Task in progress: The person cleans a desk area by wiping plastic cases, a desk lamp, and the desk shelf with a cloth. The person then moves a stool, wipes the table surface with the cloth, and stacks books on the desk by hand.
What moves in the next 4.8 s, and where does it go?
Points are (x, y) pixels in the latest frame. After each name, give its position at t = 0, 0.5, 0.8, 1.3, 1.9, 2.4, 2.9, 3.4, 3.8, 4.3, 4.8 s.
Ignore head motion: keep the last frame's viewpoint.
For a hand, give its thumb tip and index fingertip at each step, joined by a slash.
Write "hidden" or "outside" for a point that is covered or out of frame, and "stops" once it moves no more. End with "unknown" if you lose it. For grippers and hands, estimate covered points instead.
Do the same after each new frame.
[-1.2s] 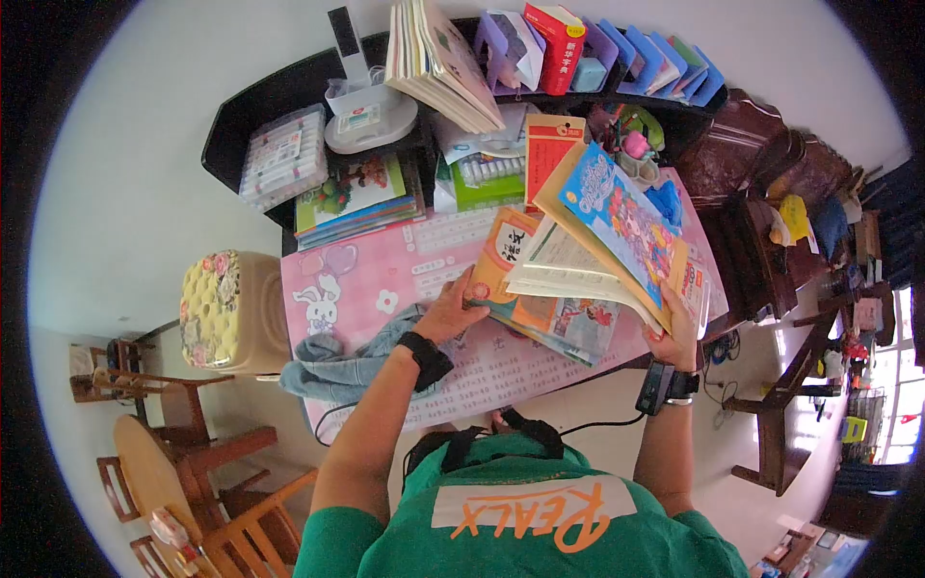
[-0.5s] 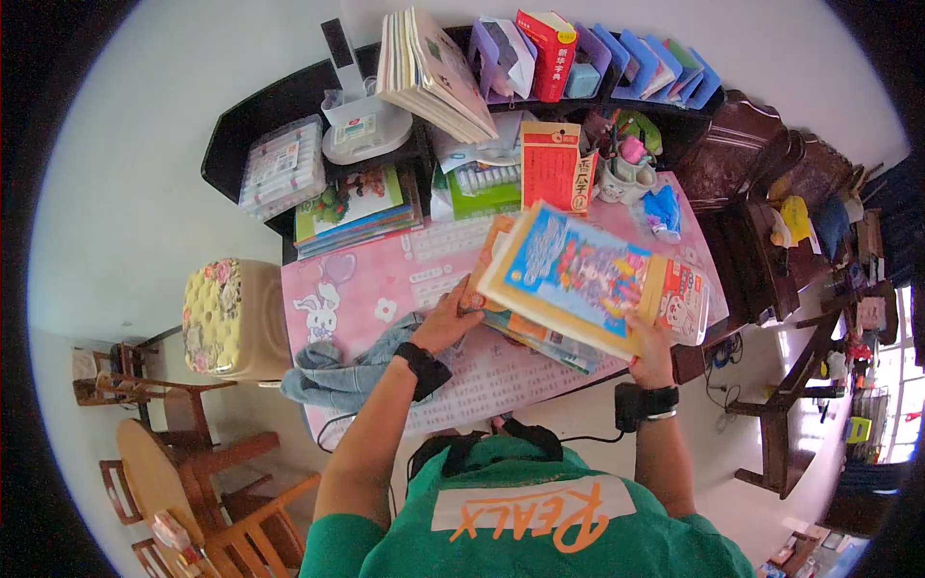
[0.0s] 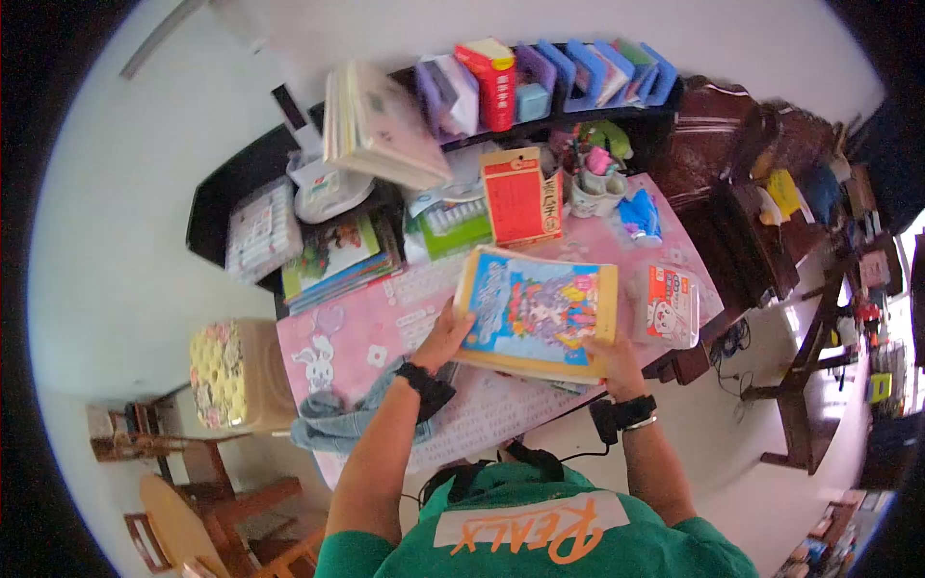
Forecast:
stack of books and workbooks: (535, 315) (539, 313) (539, 314) (539, 325) (546, 337) (545, 380) stops
left hand: (472, 316)/(457, 295) (484, 300)/(471, 281) (486, 303)/(473, 274) (486, 331)/(475, 303) (479, 366)/(473, 337) (477, 357)/(485, 335) (471, 359)/(475, 334) (464, 352)/(468, 330) (476, 369)/(465, 323) stops
right hand: (586, 341)/(584, 332) (595, 331)/(600, 326) (585, 334)/(607, 316) (597, 341)/(613, 319) (593, 375)/(627, 327) (628, 383)/(620, 353) (642, 381)/(615, 354) (632, 384)/(618, 357) (628, 378)/(618, 354) stops

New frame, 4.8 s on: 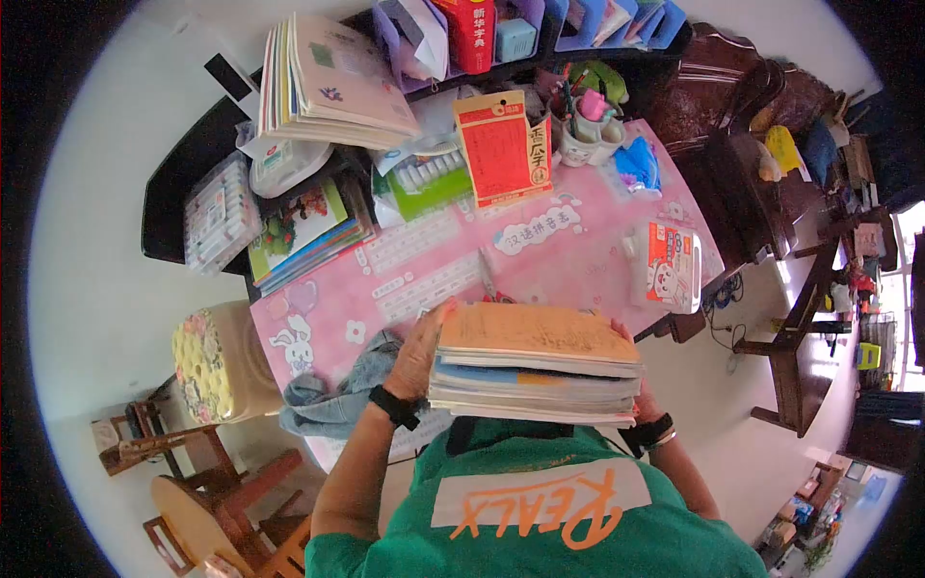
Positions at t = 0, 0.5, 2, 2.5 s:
stack of books and workbooks: (535, 363) (530, 353) (550, 340) (548, 340)
left hand: (457, 348)/(451, 301) (458, 354)/(448, 304) (497, 314)/(503, 288) (494, 310)/(498, 288)
right hand: (622, 352)/(615, 326) (597, 375)/(583, 331) (610, 311)/(612, 282) (614, 305)/(610, 279)

